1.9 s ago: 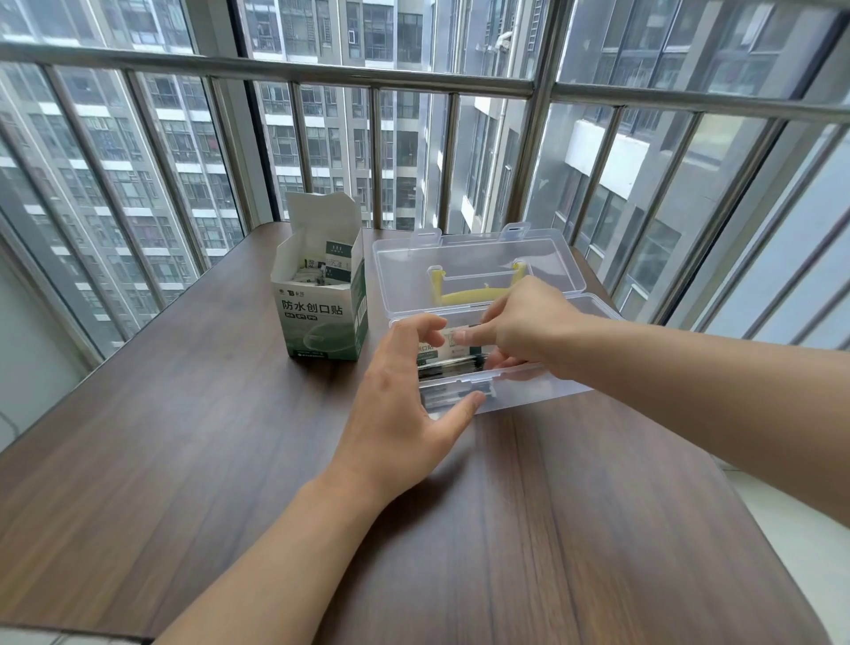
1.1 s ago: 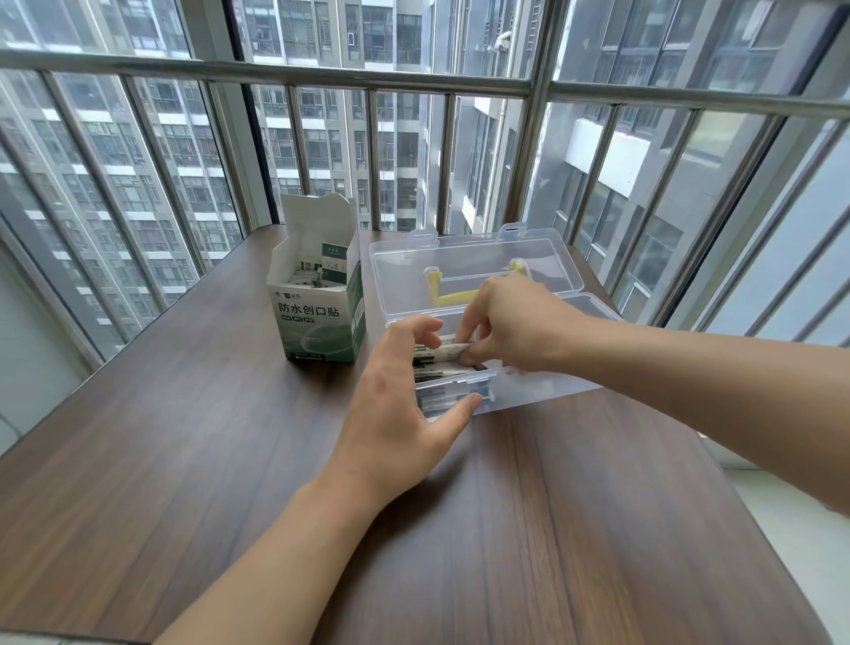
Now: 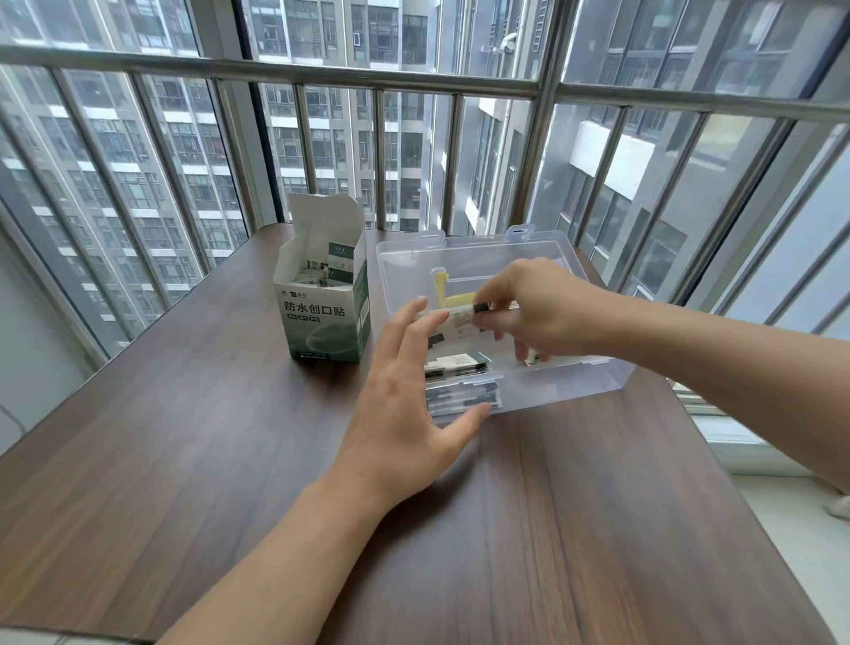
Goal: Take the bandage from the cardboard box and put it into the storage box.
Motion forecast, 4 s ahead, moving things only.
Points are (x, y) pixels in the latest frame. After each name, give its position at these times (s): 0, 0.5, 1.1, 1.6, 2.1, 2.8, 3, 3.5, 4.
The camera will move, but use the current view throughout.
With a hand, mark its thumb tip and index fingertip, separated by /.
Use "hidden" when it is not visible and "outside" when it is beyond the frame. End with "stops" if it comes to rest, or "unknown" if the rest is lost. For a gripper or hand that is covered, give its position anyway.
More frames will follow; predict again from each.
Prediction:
stack of green and white wrapped bandages: (460, 376) (460, 376) (460, 372) (448, 370) (431, 370) (434, 363) (439, 359) (440, 355) (463, 352)
left hand: (486, 404)/(450, 312) (485, 406)/(460, 343) (480, 405)/(454, 348) (476, 399)/(442, 364) (474, 397)/(437, 361) (478, 399)/(435, 339) (478, 398)/(431, 344) (478, 399)/(432, 333) (479, 382)/(439, 388)
right hand: (476, 316)/(488, 331) (492, 353)/(496, 364) (474, 351)/(496, 353) (428, 325)/(467, 402) (408, 306)/(446, 378) (418, 319)/(432, 375) (443, 316)/(463, 367) (483, 344)/(467, 364) (480, 361)/(465, 329)

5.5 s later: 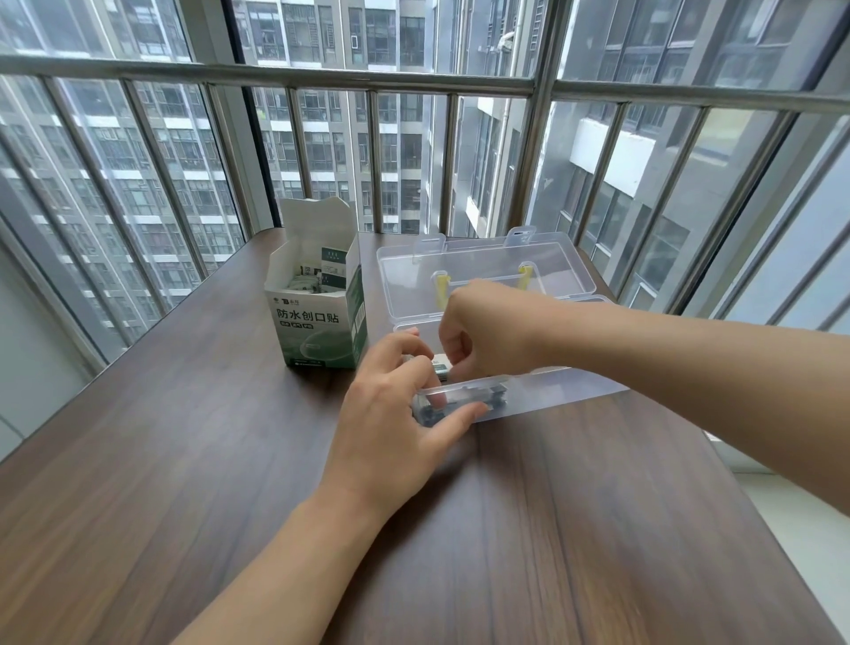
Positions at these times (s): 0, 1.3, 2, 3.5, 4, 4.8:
clear plastic storage box with yellow handle: (499, 331) (498, 331) (493, 329) (468, 318) stops
stack of green and white wrapped bandages: (458, 391) (464, 392) (463, 384) (428, 341) stops
bunch of green and white bandage packets: (321, 277) (321, 277) (321, 277) (331, 280) (330, 293) (317, 284)
left hand: (475, 405)/(433, 405) (479, 403)/(437, 403) (466, 403)/(436, 398) (348, 352)/(305, 290) (343, 355)/(299, 292) (338, 343)/(294, 290)
right hand: (453, 373)/(466, 369) (451, 367)/(457, 370) (474, 341)/(478, 350) (416, 260)/(423, 270) (315, 257)/(287, 225) (447, 327)/(459, 338)

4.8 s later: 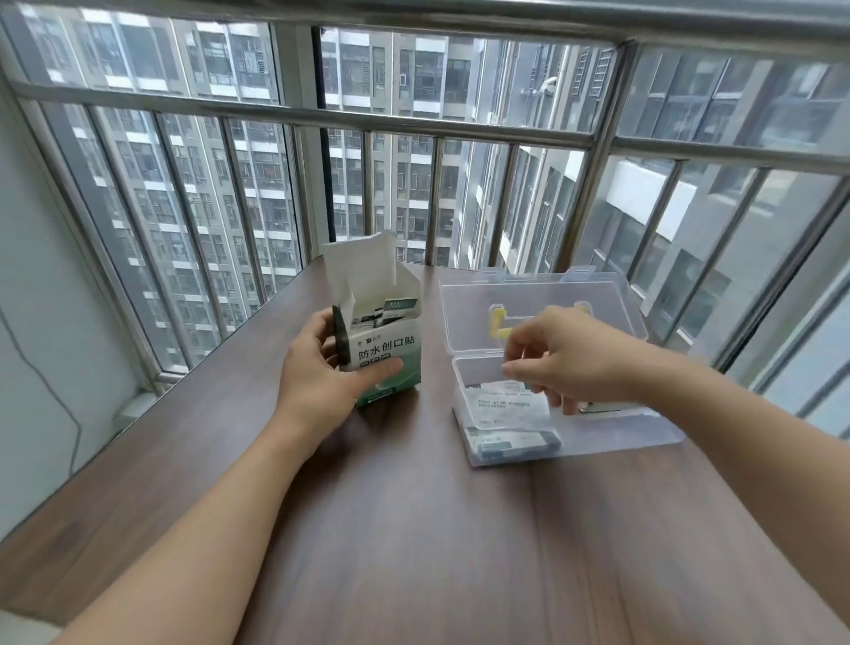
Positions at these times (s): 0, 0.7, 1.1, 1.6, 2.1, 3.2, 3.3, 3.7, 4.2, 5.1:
green and white cardboard bandage box: (377, 336) (414, 327) (405, 331) (408, 333) (407, 334) (404, 324) (402, 326) (408, 323) (414, 321) (408, 339)
clear plastic storage box with yellow handle: (555, 370) (555, 370) (555, 370) (555, 370) (555, 370) (555, 370) (558, 366) (570, 377) (598, 377) (598, 377)
stack of green and white wrapped bandages: (510, 423) (516, 428) (519, 433) (520, 436) (524, 439) (516, 411) stops
bunch of green and white bandage packets: (385, 314) (426, 302) (414, 304) (418, 308) (418, 308) (415, 302) (413, 303) (419, 300) (428, 299) (422, 318)
left hand: (401, 371)/(363, 317) (445, 356)/(393, 305) (433, 360)/(385, 306) (435, 362)/(385, 309) (435, 364)/(386, 311) (427, 363)/(380, 302) (424, 364)/(377, 303) (435, 363)/(385, 301) (441, 362)/(389, 304) (430, 380)/(382, 316)
right hand: (507, 366)/(520, 378) (520, 423)/(523, 412) (503, 431)/(518, 428) (515, 427)/(512, 427) (521, 447)/(530, 443) (492, 305)/(501, 331) (492, 301)/(501, 329) (504, 321)/(516, 347) (504, 386)/(508, 406) (503, 306)/(506, 320)

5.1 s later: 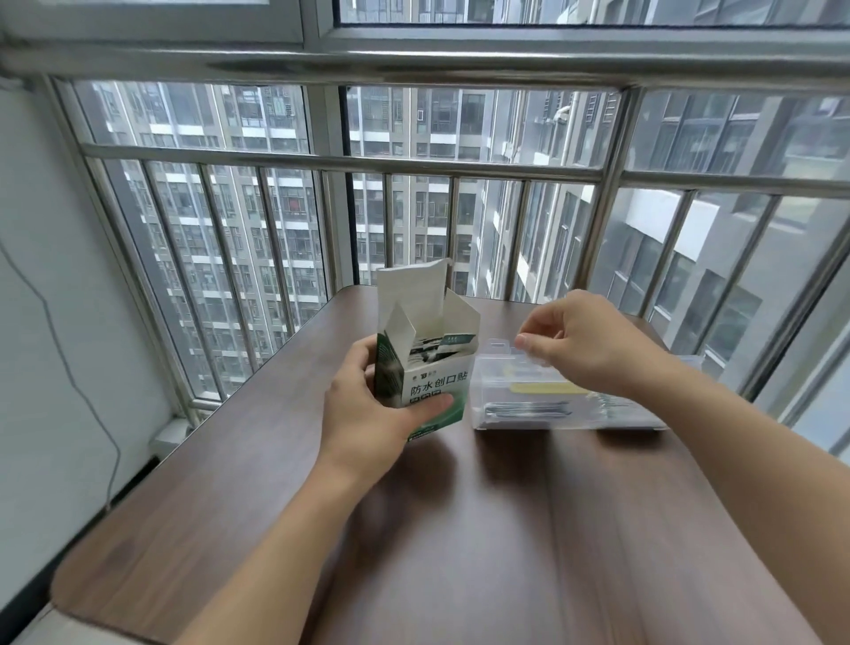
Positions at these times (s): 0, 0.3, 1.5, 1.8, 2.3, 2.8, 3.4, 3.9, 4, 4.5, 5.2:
green and white cardboard bandage box: (428, 368) (428, 368) (381, 381) (370, 380) stops
bunch of green and white bandage packets: (441, 348) (442, 352) (444, 287) (488, 387) (541, 530) (531, 502) (528, 504) (507, 494) (510, 490) (499, 463) (500, 452)
narrow bandage strip with pink print: hidden hidden hidden hidden hidden hidden hidden (543, 515) (545, 513) (548, 500) (539, 492)
left hand: (449, 407)/(404, 347) (449, 411)/(406, 345) (403, 411)/(361, 357) (359, 384)/(291, 326) (575, 535)/(586, 548) (567, 511)/(593, 503) (543, 491)/(571, 490) (531, 494)/(552, 488) (538, 493)/(553, 479) (539, 474)/(534, 448) (533, 451)/(552, 452)
right hand: (517, 336)/(521, 349) (475, 331)/(466, 320) (469, 294)/(463, 287) (526, 403)/(503, 387) (560, 508)/(538, 486) (522, 588)/(528, 425) (544, 571)/(529, 436) (569, 512)/(576, 407) (553, 533)/(562, 427) (554, 455)/(562, 490) (543, 478)/(547, 481)

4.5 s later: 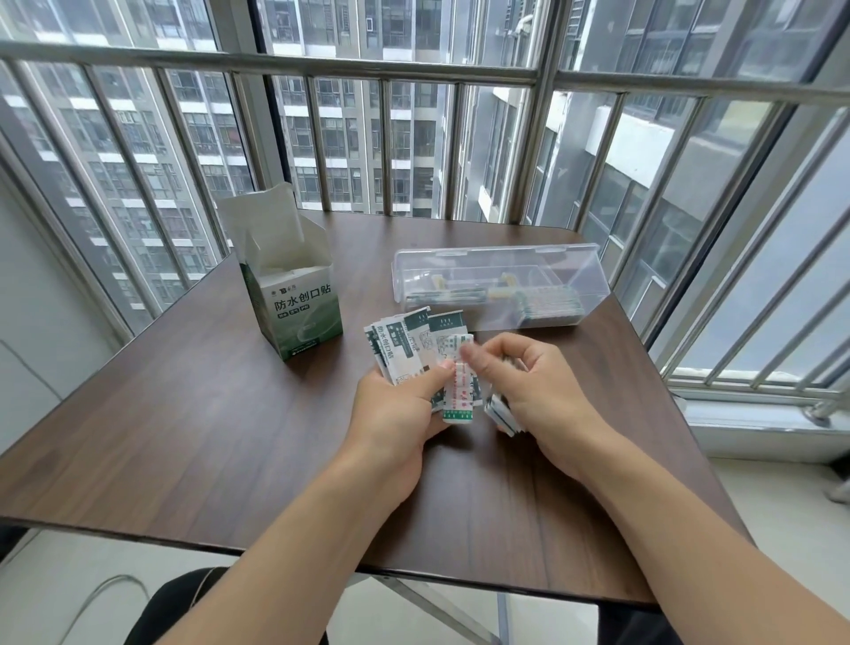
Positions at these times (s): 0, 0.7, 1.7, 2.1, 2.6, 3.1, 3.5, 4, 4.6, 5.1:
bunch of green and white bandage packets: (417, 355) (419, 346) (426, 345) (425, 358) (422, 363) (417, 344) (461, 364) (447, 380) (438, 350) (470, 313)
narrow bandage strip with pink print: (458, 380) (452, 376) (457, 365) (460, 364) (466, 376) (502, 396) stops
left hand: (454, 362)/(452, 342) (447, 342)/(467, 343) (439, 314)/(481, 337) (406, 321)/(463, 341) (438, 337)/(463, 326) (461, 321)/(441, 354) (478, 328)/(498, 329) (479, 345)/(500, 353) (469, 318)/(500, 329) (502, 299)/(530, 302)
right hand: (462, 340)/(474, 374) (458, 365)/(462, 367) (457, 343)/(471, 334) (462, 346)/(478, 343) (462, 355)/(465, 351) (503, 331)/(513, 318) (473, 298)/(455, 291) (425, 329)/(414, 317) (423, 414)/(414, 256) (433, 375)/(416, 261)

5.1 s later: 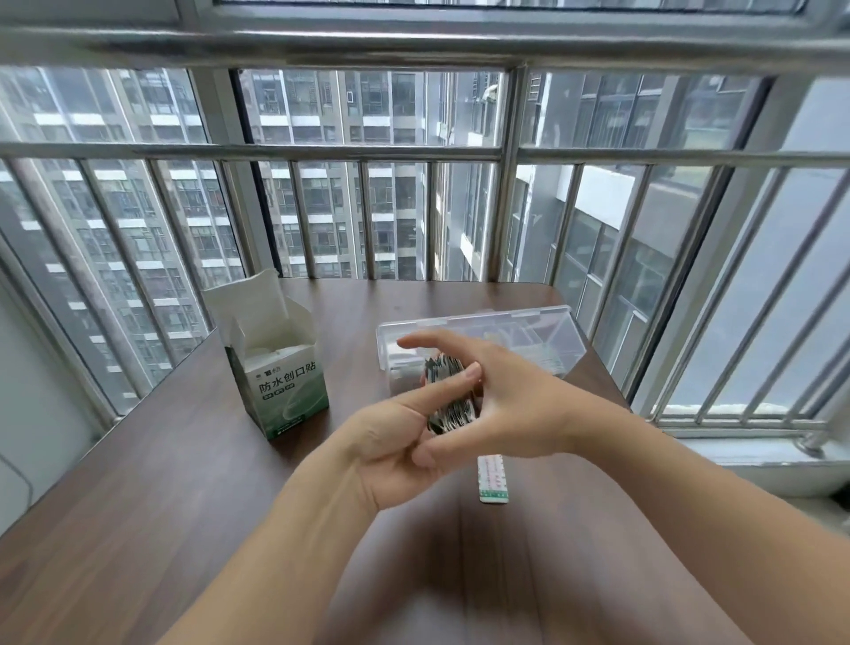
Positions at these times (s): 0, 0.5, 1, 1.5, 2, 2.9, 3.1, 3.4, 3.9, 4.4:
clear plastic storage box with yellow handle: (481, 346) (481, 346) (481, 346) (485, 367) (481, 367) (480, 361) (480, 360) (477, 363) stops
bunch of green and white bandage packets: (450, 392) (465, 347) (503, 261) (512, 349) (489, 392) (474, 398) (468, 399) (465, 386) (447, 393) (446, 401)
left hand: (480, 378)/(507, 378) (495, 323)/(515, 332) (413, 336)/(374, 279) (435, 435)/(412, 408) (437, 447)/(411, 449) (457, 440)/(437, 408) (458, 440)/(442, 406) (453, 443)/(434, 387) (450, 443)/(411, 362) (451, 442)/(411, 362)
right hand: (418, 457)/(396, 342) (437, 395)/(420, 331) (461, 259)/(479, 254) (460, 346)/(491, 351) (438, 394)/(444, 394) (423, 377)/(451, 390) (420, 383)/(450, 398) (417, 375)/(436, 386) (393, 380)/(427, 370) (423, 390)/(458, 373)

